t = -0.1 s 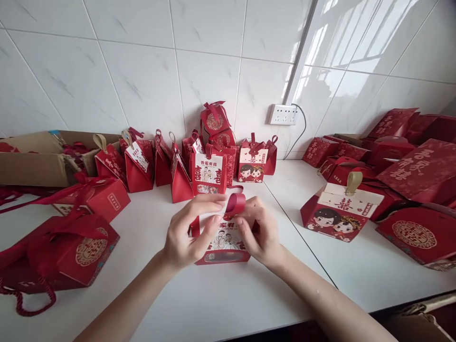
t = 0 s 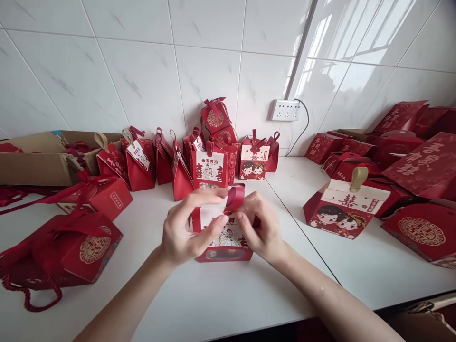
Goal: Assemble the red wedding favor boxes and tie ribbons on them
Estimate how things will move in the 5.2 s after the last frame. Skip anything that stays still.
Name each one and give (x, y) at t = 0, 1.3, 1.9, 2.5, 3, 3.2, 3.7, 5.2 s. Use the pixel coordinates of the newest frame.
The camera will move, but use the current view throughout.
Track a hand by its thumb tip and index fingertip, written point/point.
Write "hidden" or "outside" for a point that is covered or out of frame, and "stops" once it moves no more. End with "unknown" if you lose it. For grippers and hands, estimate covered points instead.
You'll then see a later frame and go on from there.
red favor box with white label and clear window: (223, 234) (225, 240) (225, 241) (224, 242) (225, 243) (225, 243) (226, 243) (224, 202)
left hand: (225, 217)/(224, 204) (220, 213)/(234, 195) (220, 212)/(236, 195) (220, 211)/(235, 197) (221, 209)/(232, 196) (221, 208)/(233, 195) (224, 208)/(234, 197) (193, 187)/(204, 193)
right hand: (239, 215)/(233, 215) (237, 212)/(238, 206) (237, 211)/(236, 212) (235, 211)/(237, 213) (237, 208)/(234, 213) (234, 207)/(234, 213) (233, 210)/(235, 214) (249, 186)/(239, 187)

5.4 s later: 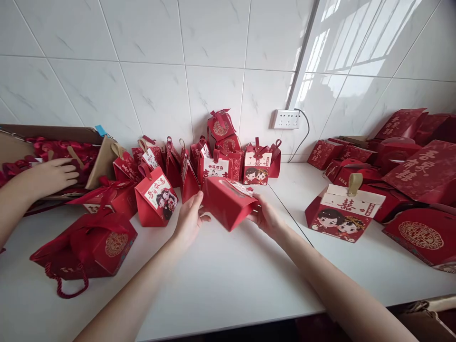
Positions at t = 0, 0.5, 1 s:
red favor box with white label and clear window: (228, 202) (242, 205) (245, 204)
left hand: (205, 191)/(207, 198) (216, 201)/(211, 203) (232, 233)/(225, 200)
right hand: (250, 195)/(247, 196) (246, 199)/(246, 204) (270, 190)/(266, 181)

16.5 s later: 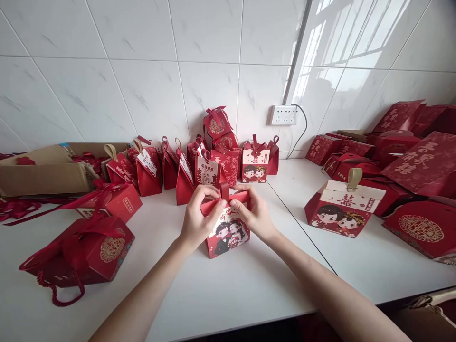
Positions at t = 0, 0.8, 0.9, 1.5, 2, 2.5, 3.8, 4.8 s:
red favor box with bride in white and groom in black: (227, 229) (227, 232) (228, 233) (229, 234) (229, 235) (229, 235) (236, 192) (231, 196)
left hand: (223, 201)/(218, 200) (222, 205)/(231, 196) (223, 206)/(232, 197) (225, 207)/(233, 197) (226, 208)/(222, 214) (228, 210)/(224, 213) (229, 214)/(217, 188) (202, 187)/(211, 184)
right hand: (231, 199)/(234, 191) (233, 207)/(238, 208) (234, 207)/(238, 210) (235, 208)/(230, 210) (237, 209)/(233, 213) (238, 210)/(234, 212) (263, 179)/(263, 176) (244, 185)/(242, 193)

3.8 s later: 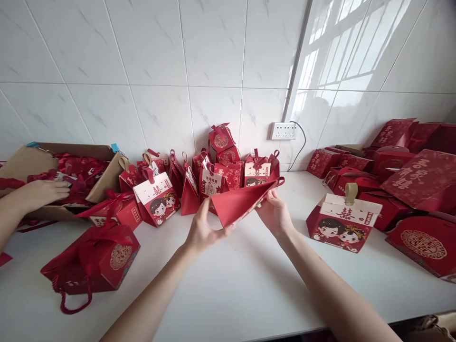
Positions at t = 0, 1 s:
left hand: (233, 225)/(221, 199) (208, 198)/(215, 195)
right hand: (264, 192)/(265, 189) (247, 197)/(244, 204)

